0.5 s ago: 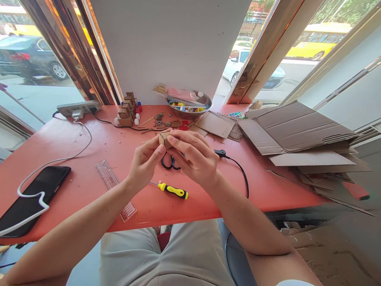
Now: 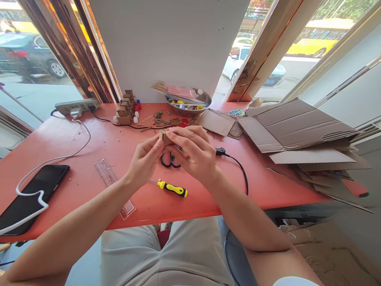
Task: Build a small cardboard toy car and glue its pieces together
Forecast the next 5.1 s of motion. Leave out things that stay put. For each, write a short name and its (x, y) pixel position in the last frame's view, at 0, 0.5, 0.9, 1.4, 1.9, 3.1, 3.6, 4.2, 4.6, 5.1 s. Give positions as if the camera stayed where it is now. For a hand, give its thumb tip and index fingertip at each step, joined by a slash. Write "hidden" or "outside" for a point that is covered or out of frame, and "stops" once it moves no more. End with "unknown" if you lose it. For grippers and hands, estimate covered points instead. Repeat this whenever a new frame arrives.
left hand: (171, 138)/(176, 140) (167, 130)/(169, 142) (165, 129)/(170, 141) (163, 133)/(170, 139) (163, 132)/(169, 138) (163, 131)/(169, 138) (163, 128)/(169, 138) (164, 129)/(167, 138) stops

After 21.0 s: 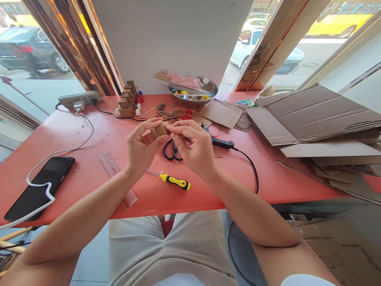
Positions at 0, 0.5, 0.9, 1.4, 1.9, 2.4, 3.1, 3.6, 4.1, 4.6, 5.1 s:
small folded cardboard box piece: (160, 130) (162, 131) (162, 131) (163, 130) (162, 130) (161, 130) (158, 127) (155, 123) (167, 129) (169, 131) (168, 134)
left hand: (172, 137)/(158, 127) (175, 141)/(162, 128) (174, 140)/(164, 126) (170, 134)/(165, 124) (170, 135)/(164, 125) (171, 136)/(163, 127) (168, 132)/(161, 123) (161, 127)/(156, 115) (168, 135)/(167, 122) (168, 134)/(167, 123) (174, 141)/(172, 124)
right hand: (168, 133)/(158, 128) (167, 134)/(162, 132) (166, 134)/(162, 132) (166, 133)/(162, 131) (166, 134)/(161, 132) (165, 133)/(160, 132) (163, 134)/(158, 130) (161, 136)/(154, 128) (164, 133)/(171, 132) (166, 134)/(172, 125) (171, 125)/(176, 132)

